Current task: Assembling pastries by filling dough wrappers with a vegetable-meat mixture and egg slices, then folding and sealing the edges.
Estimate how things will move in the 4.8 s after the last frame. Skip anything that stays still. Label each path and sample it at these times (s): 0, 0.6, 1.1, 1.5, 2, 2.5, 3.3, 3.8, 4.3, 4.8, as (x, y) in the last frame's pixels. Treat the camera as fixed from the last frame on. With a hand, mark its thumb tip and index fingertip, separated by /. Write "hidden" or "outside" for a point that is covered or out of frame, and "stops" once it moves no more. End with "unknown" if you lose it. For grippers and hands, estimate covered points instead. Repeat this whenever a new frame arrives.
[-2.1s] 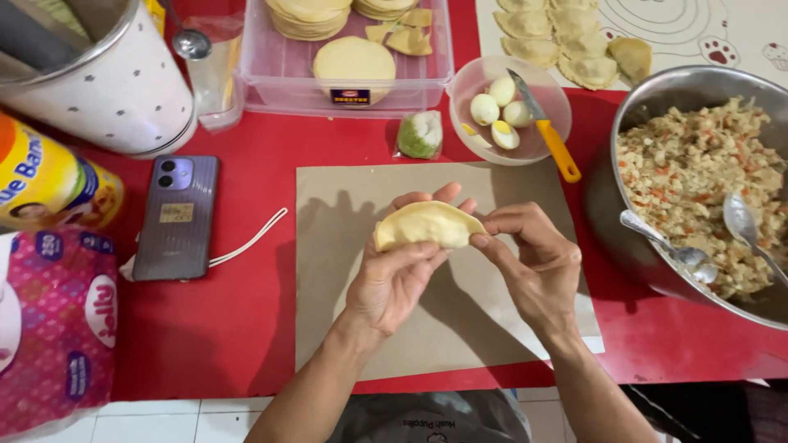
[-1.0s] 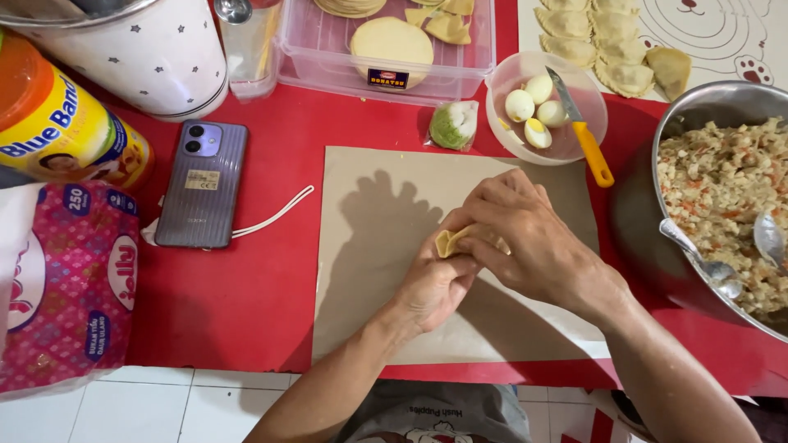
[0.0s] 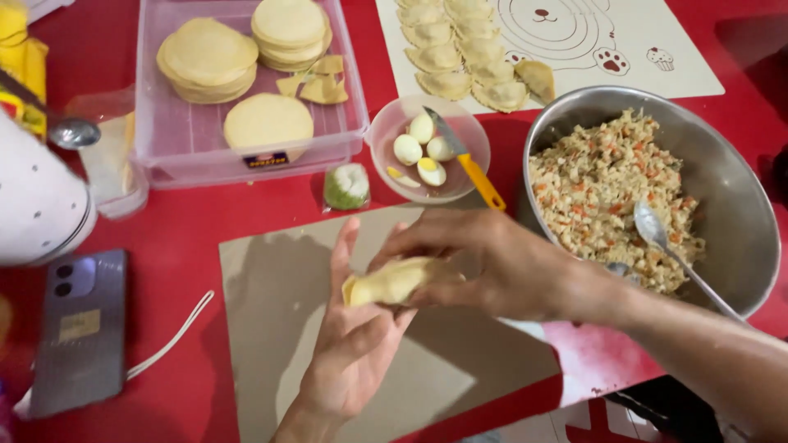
folded half-moon pastry: (394, 282) outside (535, 39) (527, 67) (527, 67) (527, 67) (527, 67) (527, 67) (527, 67) hidden
round dough wrapper: (268, 124) (268, 124) (268, 124) (268, 124) (268, 124) (268, 124) (258, 119) (248, 114) (239, 89) (376, 303)
left hand: (382, 323)/(352, 221) (320, 260)/(351, 238) unknown
right hand: (414, 298)/(383, 253) (580, 35)/(592, 12) (561, 66)/(566, 50) outside (280, 85)/(270, 83) (267, 92)/(258, 93) (264, 92)/(260, 95) (249, 85)/(249, 85) (246, 49)/(244, 48) (395, 262)/(398, 260)

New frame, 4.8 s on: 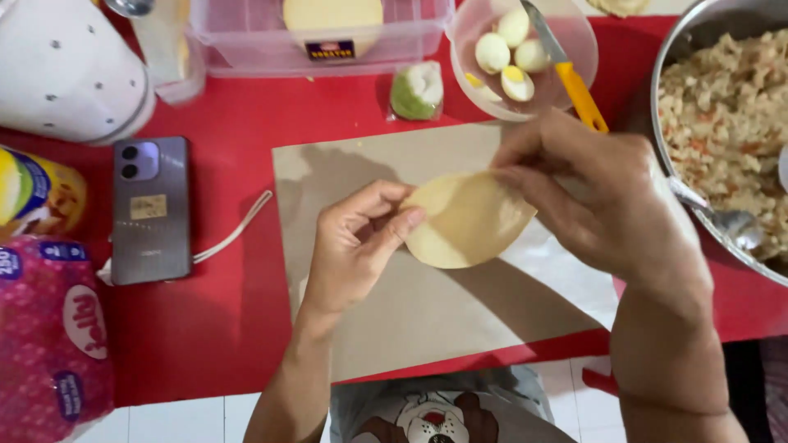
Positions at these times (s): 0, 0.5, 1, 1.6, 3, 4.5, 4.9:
round dough wrapper: (468, 219) (451, 246) (457, 236) (452, 251) stops
small metal spoon: (714, 214) (714, 214) (714, 214) (714, 214) (711, 221) (725, 141) (733, 165)
left hand: (421, 217)/(422, 197) (425, 226)/(431, 217) (434, 218)/(444, 205) (410, 214)/(416, 197) (691, 213)/(700, 203) (701, 151)/(696, 144) (722, 187)/(706, 193)
right hand: (503, 174)/(509, 171) (489, 208)/(485, 202) (495, 220)/(492, 193) (502, 231)/(495, 203) outside outside outside

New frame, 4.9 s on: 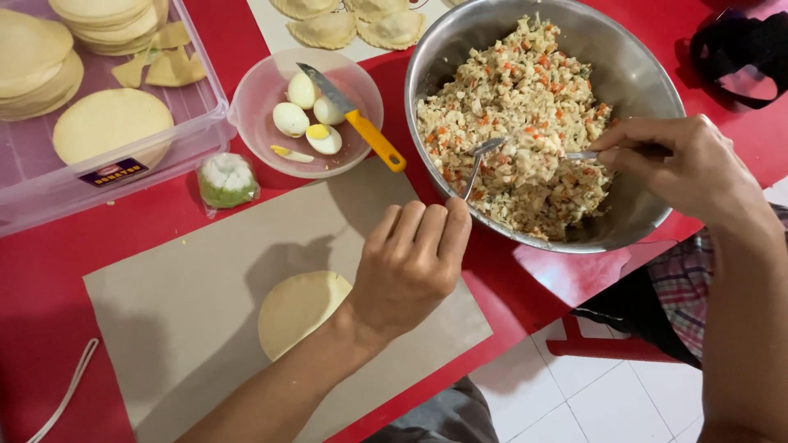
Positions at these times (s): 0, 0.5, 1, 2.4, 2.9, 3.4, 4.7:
small metal spoon: (474, 172) (486, 170) (465, 174) (388, 165) (195, 333) (250, 358) (283, 368)
large metal spoon: (576, 155) (585, 146) (602, 132) (596, 157) (349, 276) (336, 289) (341, 289)
spoonful of vegetable-meat filling: (529, 153) (540, 141) (558, 129) (550, 155) (312, 290) (279, 318) (286, 317)
left hand: (452, 203)/(450, 209) (475, 218)/(468, 215) (448, 218)/(444, 218) (328, 203)/(342, 194) (112, 429)/(141, 393) (188, 423)/(210, 416) outside/(262, 431)
right hand: (608, 158)/(597, 152) (620, 152)/(604, 145) (638, 141)/(621, 131) (620, 160)/(611, 152) (378, 266)/(369, 265) (366, 267)/(353, 281) (386, 281)/(364, 285)

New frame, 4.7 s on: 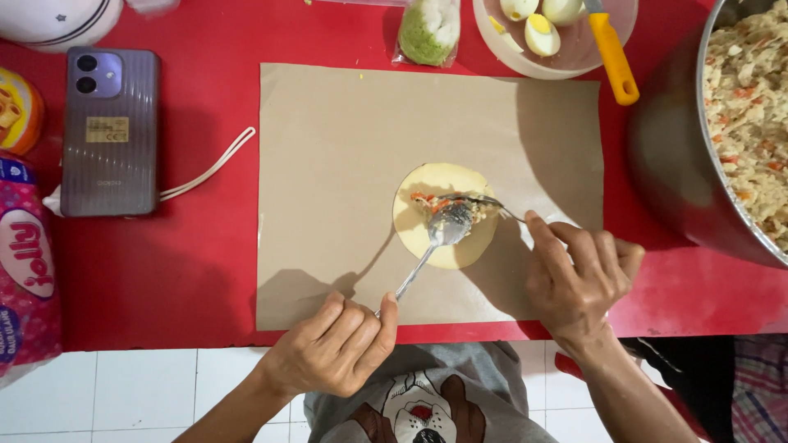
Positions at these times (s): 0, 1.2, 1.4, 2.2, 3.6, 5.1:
small metal spoon: (424, 257) (408, 268) (376, 258) (384, 231) (415, 243) (410, 275)
large metal spoon: (505, 210) (494, 216) (497, 221) (512, 220) (520, 242) (496, 246)
left hand: (378, 317)/(391, 302) (359, 329)/(366, 319) (326, 327)/(333, 318) (332, 289)/(345, 280) (371, 283)/(377, 283) (357, 305)/(364, 310)
right hand: (555, 225)/(529, 219) (540, 221)/(514, 218) (542, 221)/(521, 224) (549, 229)/(543, 227) (567, 250)/(549, 247) (544, 261)/(520, 258)

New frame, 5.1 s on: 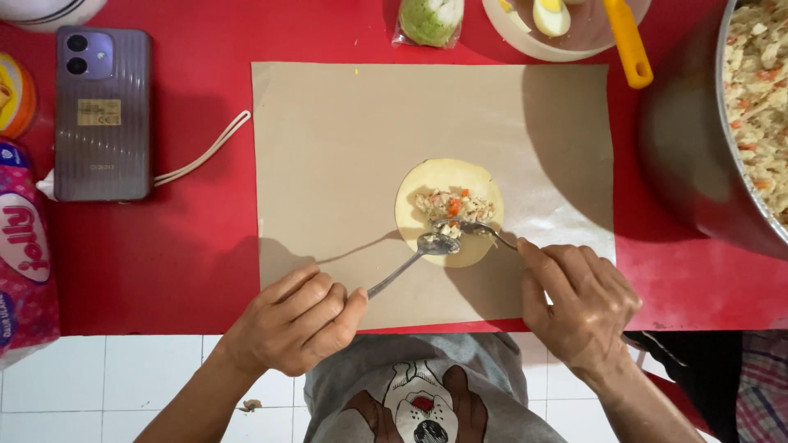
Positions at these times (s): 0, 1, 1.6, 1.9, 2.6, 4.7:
small metal spoon: (406, 263) outside (636, 138) (444, 181) (438, 227) (735, 143)
large metal spoon: (496, 235) outside outside (590, 224) (537, 231) outside
left hand: (351, 294)/(359, 299) outside (596, 140)/(590, 144) (387, 202)/(386, 206) (390, 219)/(399, 226) (774, 113)/(771, 61)
right hand: (546, 251)/(521, 248) outside outside (615, 253)/(612, 239) (574, 246)/(559, 240) (640, 359)/(729, 333)

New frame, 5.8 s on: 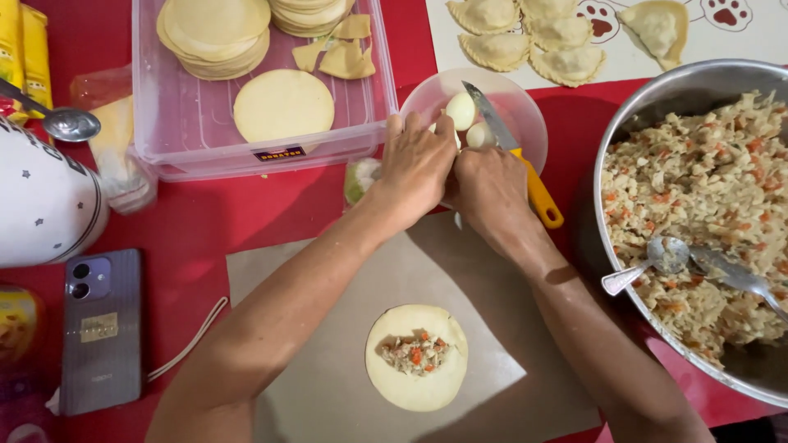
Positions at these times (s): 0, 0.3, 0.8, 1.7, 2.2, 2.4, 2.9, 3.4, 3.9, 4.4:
boiled egg slice: hidden hidden hidden (410, 363) (416, 367) (415, 366) (414, 360) (414, 361) (411, 363) (421, 348)
left hand: (426, 168)/(440, 142) (425, 167)/(442, 142) (429, 148)/(446, 114) (401, 362)/(407, 353) (401, 370)/(419, 367) (406, 367)/(417, 360) (410, 361)/(417, 358) (388, 359)/(404, 351) (401, 366)/(414, 355) (390, 324)/(395, 310)
right hand: (455, 192)/(463, 183) (451, 189)/(462, 181) (462, 175)/(465, 172) (437, 357)/(428, 357) (426, 369)/(421, 358) (424, 369)/(421, 358) (421, 364)/(420, 356) (425, 355)/(420, 349) (419, 365)/(416, 358) (420, 322)/(416, 310)

